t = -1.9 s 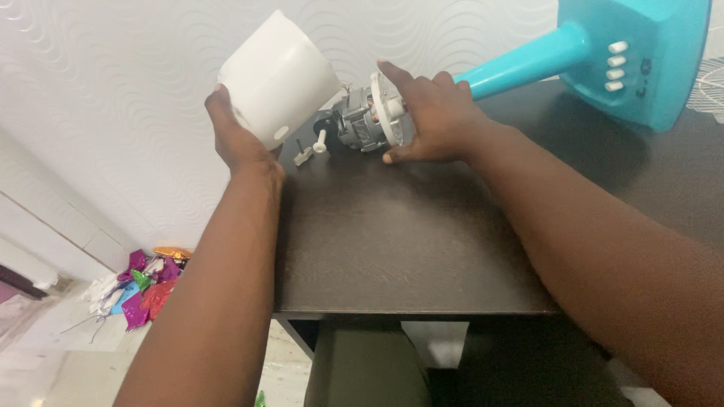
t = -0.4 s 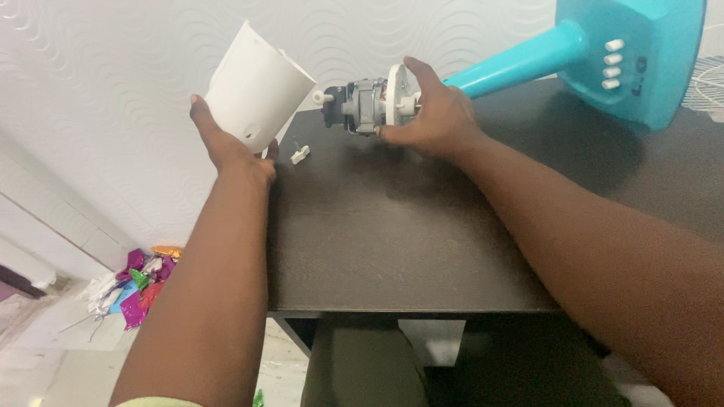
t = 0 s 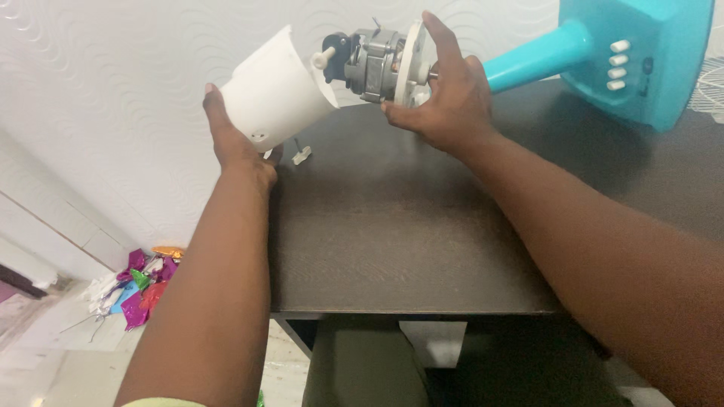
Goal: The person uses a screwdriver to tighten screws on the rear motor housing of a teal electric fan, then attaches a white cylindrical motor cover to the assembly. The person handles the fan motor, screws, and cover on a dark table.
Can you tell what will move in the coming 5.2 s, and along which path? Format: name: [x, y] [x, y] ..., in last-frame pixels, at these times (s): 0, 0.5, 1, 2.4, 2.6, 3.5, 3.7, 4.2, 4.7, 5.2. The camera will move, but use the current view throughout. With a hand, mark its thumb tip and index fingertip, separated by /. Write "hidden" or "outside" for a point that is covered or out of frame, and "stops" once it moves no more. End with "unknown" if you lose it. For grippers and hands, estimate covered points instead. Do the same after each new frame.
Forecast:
white cylindrical motor cover: [278, 90] [282, 90] [276, 89] [299, 88] [305, 89] [314, 99] [319, 104] [322, 110] [328, 115] [332, 112]
fan motor with white front plate: [379, 64] [376, 59] [387, 53] [373, 74] [375, 77] [379, 89] [384, 94] [384, 99] [387, 110] [390, 105]
left hand: [205, 89]/[240, 92] [210, 88]/[246, 90] [204, 90]/[241, 91] [231, 82]/[253, 89] [233, 79]/[260, 83] [243, 81]/[286, 81] [258, 84]/[290, 83] [269, 85]/[288, 99] [279, 77]/[307, 95] [280, 79]/[297, 93]
right hand: [390, 110]/[428, 16] [386, 110]/[425, 14] [397, 102]/[440, 10] [388, 113]/[395, 27] [381, 119]/[388, 26] [375, 133]/[375, 39] [377, 137]/[388, 45] [376, 139]/[392, 54] [380, 148]/[404, 72] [384, 146]/[406, 88]

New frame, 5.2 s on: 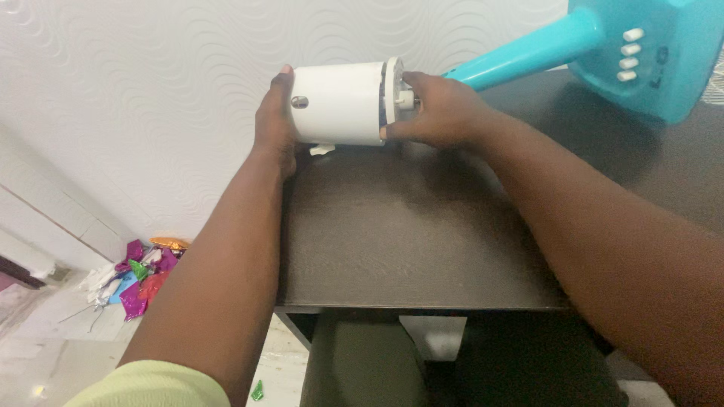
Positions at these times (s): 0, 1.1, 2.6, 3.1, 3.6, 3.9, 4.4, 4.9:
white cylindrical motor cover: [336, 104] [334, 107] [333, 98] [331, 94] [335, 97] [345, 94] stops
fan motor with white front plate: [395, 98] [392, 106] [382, 92] stops
left hand: [285, 69]/[301, 83] [283, 73]/[298, 85] [303, 69]/[299, 69] [306, 75]/[298, 65] [357, 93]/[332, 53] [387, 147]/[347, 34] [393, 143]/[362, 46] [383, 148]/[357, 40]
right hand: [387, 139]/[411, 81] [396, 124]/[411, 107] [390, 108]/[401, 86] [391, 102]/[401, 83] [390, 108]/[400, 85] [391, 102]/[398, 81] stops

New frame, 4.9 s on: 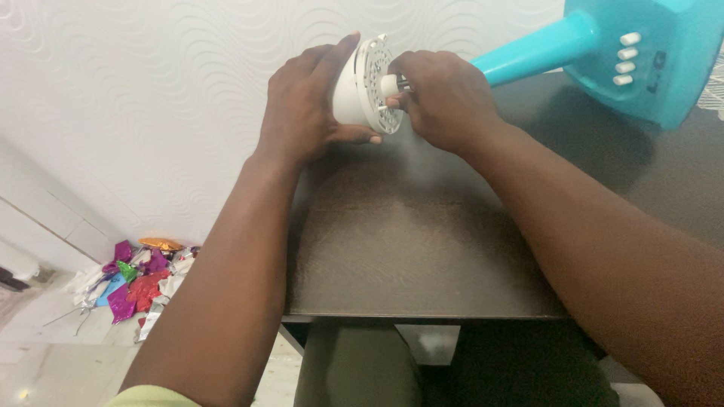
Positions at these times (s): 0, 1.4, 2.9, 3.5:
white cylindrical motor cover: [344, 93] [341, 95] [319, 94] [314, 84]
left hand: [379, 146]/[352, 35] [368, 117]/[356, 38] [273, 63]/[310, 70] [270, 69]/[293, 59]

